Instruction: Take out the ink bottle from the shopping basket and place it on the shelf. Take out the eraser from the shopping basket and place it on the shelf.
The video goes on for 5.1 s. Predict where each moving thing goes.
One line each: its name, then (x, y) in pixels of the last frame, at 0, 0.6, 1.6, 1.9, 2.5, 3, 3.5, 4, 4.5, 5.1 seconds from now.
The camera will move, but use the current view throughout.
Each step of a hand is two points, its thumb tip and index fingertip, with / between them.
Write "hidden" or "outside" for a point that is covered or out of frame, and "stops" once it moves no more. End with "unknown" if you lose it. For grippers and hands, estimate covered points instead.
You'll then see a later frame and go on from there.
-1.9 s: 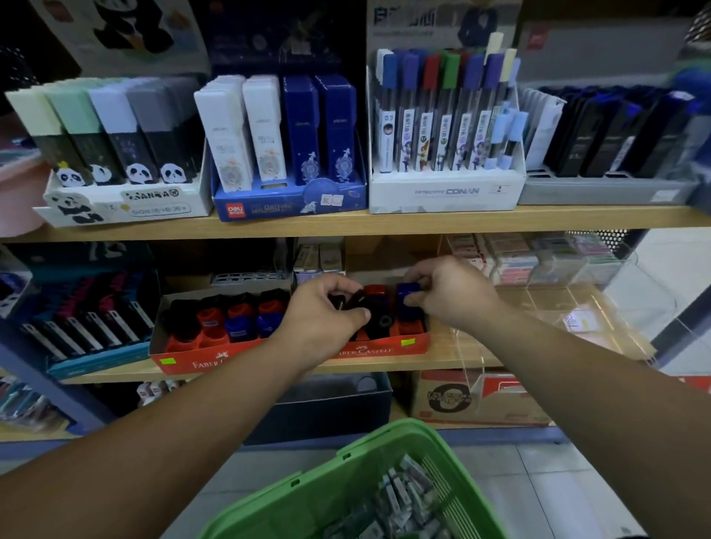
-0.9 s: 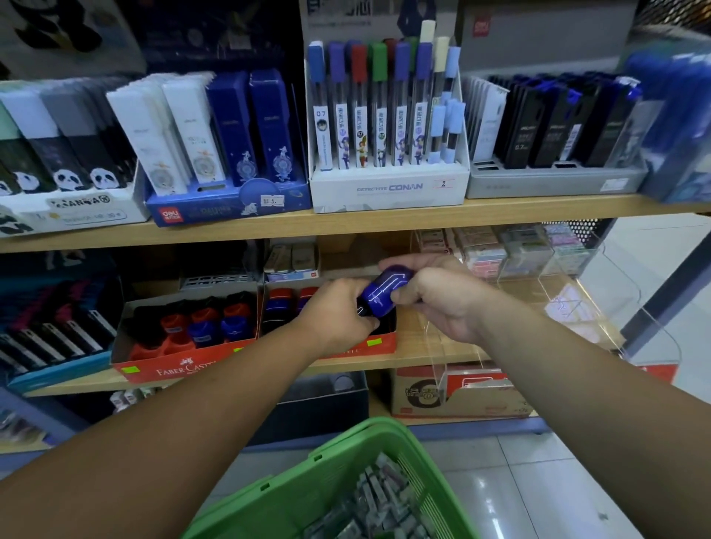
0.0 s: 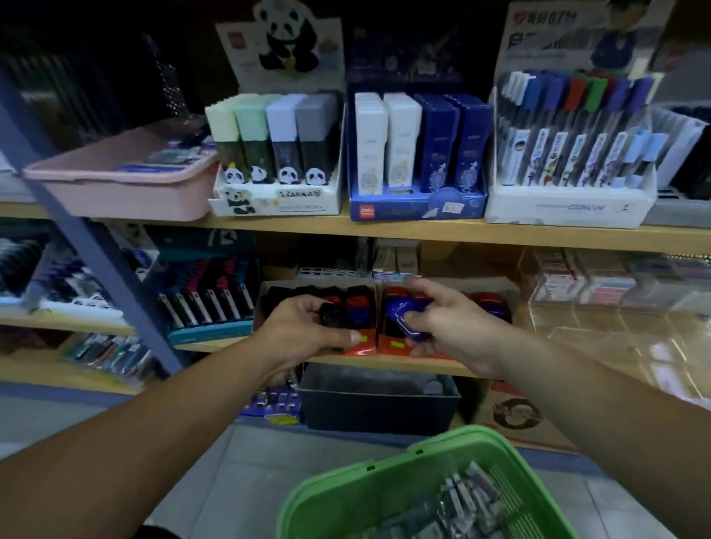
blue ink bottle: (411, 315) (309, 302) (305, 315) stops
black ink bottle: (332, 316) (270, 302) (286, 306) (277, 313) stops
green shopping basket: (428, 497) (428, 497) (428, 497) (428, 497) outside outside (486, 478) stops
white eraser with blue band: hidden hidden hidden hidden hidden hidden hidden hidden (520, 493) (571, 483)
left hand: (361, 342)/(339, 314) (268, 313)/(263, 291) (287, 321)/(281, 300) (404, 408)/(398, 399) outside/(460, 516) outside/(478, 534) outside outside/(516, 538) outside/(497, 513) (507, 512)/(500, 506)
right hand: (401, 319)/(397, 285) (302, 303)/(308, 281) (308, 339)/(320, 309) (437, 441)/(465, 456) (562, 514)/outside outside/(558, 538) outside/(491, 507) (529, 534)/(507, 512) (522, 491)/(519, 502) (570, 470)/(577, 481)

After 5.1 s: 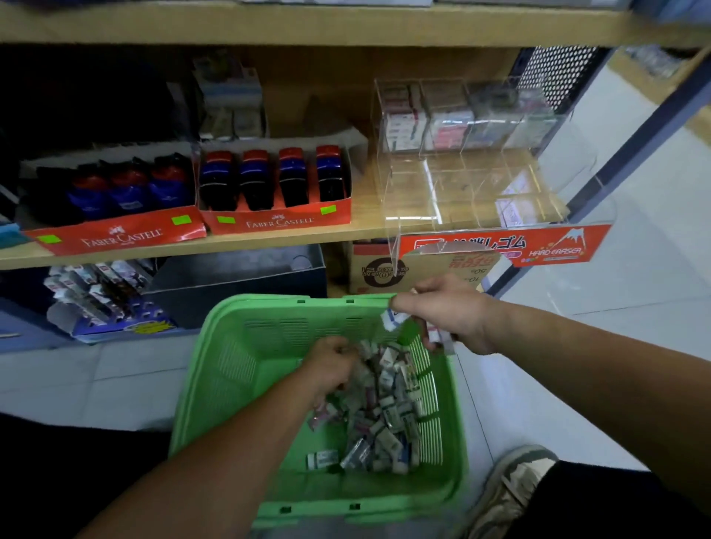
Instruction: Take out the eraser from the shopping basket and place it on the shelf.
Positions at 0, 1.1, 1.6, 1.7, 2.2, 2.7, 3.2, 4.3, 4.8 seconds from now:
white eraser with blue band: (394, 318) (510, 202) hidden hidden hidden (589, 186) (584, 190) (577, 180) (579, 181)
pink-label Hard Eraser: (444, 339) (540, 225) hidden hidden hidden hidden (612, 235) (598, 218) (598, 220)
pale wrapped eraser: hidden (483, 173) (506, 157) (510, 155) (518, 149) hidden hidden (520, 155) (505, 173)
left hand: (364, 355)/(360, 351) (487, 181)/(487, 159) (518, 139)/(514, 124) (513, 138)/(511, 122) (518, 146)/(507, 136) (510, 172)/(512, 170) (535, 143)/(525, 145) (509, 151)/(513, 146) (523, 147)/(512, 156)
right hand: (394, 307)/(400, 315) (489, 149)/(483, 172) (521, 220)/(527, 211) (513, 241)/(509, 230) (528, 249)/(519, 239) (602, 154)/(582, 180) (593, 145)/(577, 178) (588, 124)/(564, 161) (586, 141)/(564, 166)

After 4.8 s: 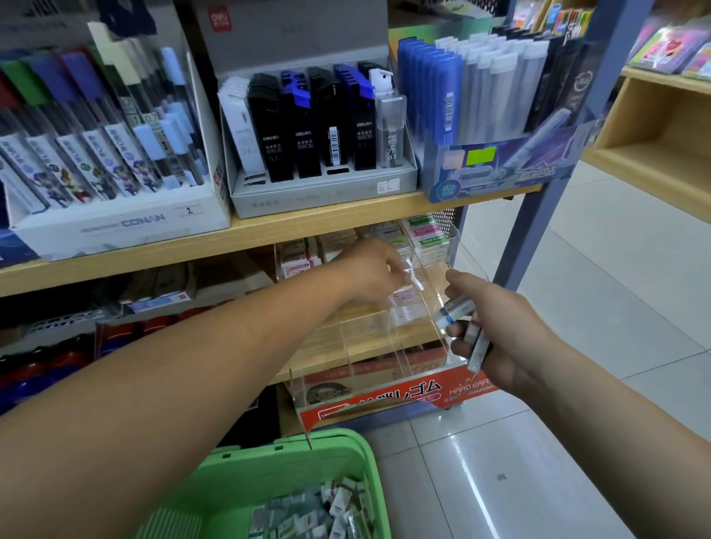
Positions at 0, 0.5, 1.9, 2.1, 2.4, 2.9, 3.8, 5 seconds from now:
white eraser with blue band: (453, 312) (387, 319) (375, 375) stops
white eraser with green label: hidden (346, 305) (324, 396) stops
white eraser with pink band: hidden hidden hidden hidden (399, 335) (357, 349) (367, 325) hidden
pink-label Hard Eraser: (479, 351) (438, 357) hidden hidden (418, 360) (422, 363) (432, 343) (349, 343)
left hand: (408, 274)/(403, 281) (338, 298)/(360, 279) (316, 363)/(326, 358) (312, 360)/(321, 359) (350, 338)/(357, 333) (329, 353)/(332, 325) (365, 334)/(354, 321) (335, 352)/(337, 341)
right hand: (446, 276)/(438, 297) (398, 330)/(378, 299) (390, 363)/(372, 370) (370, 356)/(363, 353) (379, 263)/(349, 297) (376, 289)/(365, 320) (434, 338)/(407, 298) (357, 343)/(365, 312)

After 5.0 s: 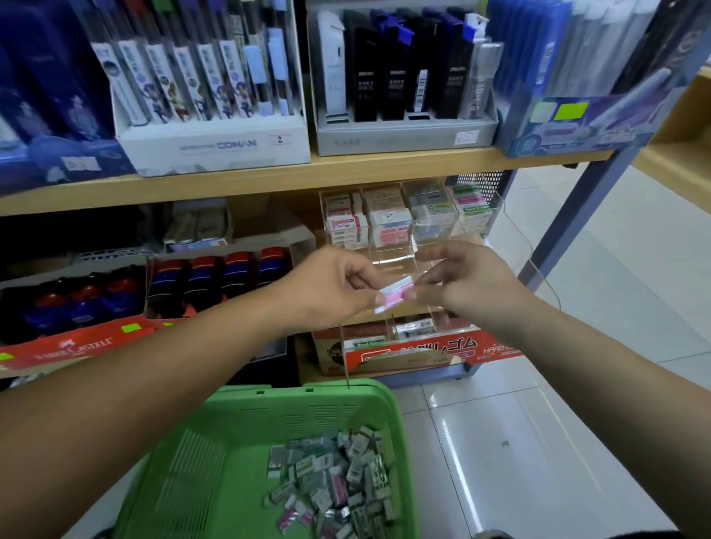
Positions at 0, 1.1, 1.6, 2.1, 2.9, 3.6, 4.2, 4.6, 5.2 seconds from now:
pink-label Hard Eraser: (394, 295) (370, 329) stops
white eraser with blue band: hidden hidden hidden hidden hidden hidden hidden (304, 410) (376, 305)
pink-label Hard Eraser: hidden hidden hidden hidden hidden hidden hidden (289, 485) (314, 383)
left hand: (384, 300)/(386, 290) (363, 308)/(370, 309) (309, 448)/(302, 459) (293, 532)/(290, 532) (356, 515)/(329, 450) (348, 489)/(335, 441) (319, 476)/(312, 463) (304, 461)/(306, 436) (320, 344)/(313, 361)
right hand: (405, 294)/(414, 267) (396, 312)/(397, 298) (313, 521)/(318, 486) (377, 516)/(331, 463) (336, 435)/(324, 438) (320, 412)/(330, 437) (324, 421)/(325, 434) (311, 404)/(315, 394) (395, 306)/(404, 308)

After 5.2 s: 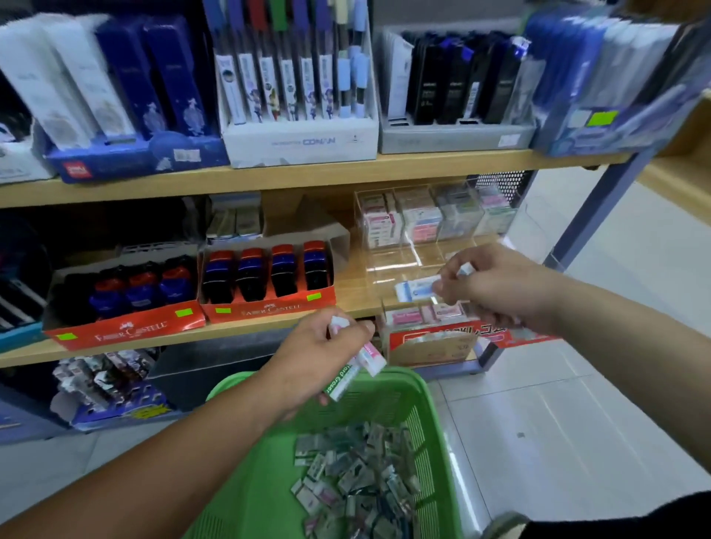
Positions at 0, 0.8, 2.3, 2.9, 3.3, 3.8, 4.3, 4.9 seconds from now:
white eraser with blue band: (419, 289) (437, 296) hidden hidden hidden hidden (440, 295) (440, 295)
pink-label Hard Eraser: (367, 356) (398, 289) (355, 298) (386, 288) (405, 319) stops
white eraser with green label: (341, 380) (374, 316) (347, 321) (355, 308) (332, 320) (345, 310) hidden hidden
white eraser with pink band: hidden hidden hidden hidden (354, 302) (371, 300) (451, 267) (454, 309)
white eraser with blue band: (467, 270) hidden hidden (428, 276) (427, 292) (428, 273) (500, 249) (521, 287)
left hand: (371, 321)/(362, 338) (406, 249)/(397, 274) (350, 280)/(362, 293) (377, 285)/(383, 276) (359, 287)/(364, 286) (377, 283)/(378, 280) (452, 271)/(442, 262) (460, 267)/(462, 281)
right hand: (437, 289)/(445, 291) (446, 281)/(454, 274) (413, 291)/(406, 288) (399, 288)/(398, 289) (409, 306)/(406, 305) (398, 293)/(402, 291) (463, 261)/(461, 255) (488, 263)/(483, 268)

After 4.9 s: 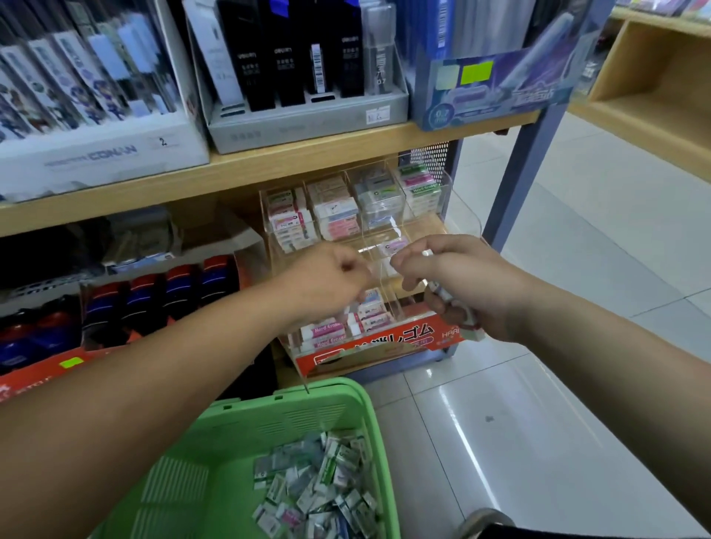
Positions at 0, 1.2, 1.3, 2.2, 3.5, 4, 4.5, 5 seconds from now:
white eraser with blue band: (435, 287) (459, 236) (462, 238) (418, 241) (305, 267) (366, 302) (354, 302) (354, 302)
white eraser with pink band: hidden hidden hidden hidden (381, 277) (403, 269) (366, 271) (370, 292)
left hand: (373, 268)/(378, 283) (389, 216)/(394, 214) (393, 213)/(397, 210) (391, 218)/(401, 217) (303, 258)/(321, 271) (361, 300)/(361, 304) (355, 271)/(352, 255) (355, 278)/(361, 289)
right hand: (395, 264)/(393, 268) (450, 219)/(436, 228) (455, 222)/(440, 232) (428, 230)/(431, 231) (378, 270)/(374, 251) (391, 269)/(395, 262) (374, 274)/(368, 263) (400, 257)/(397, 257)

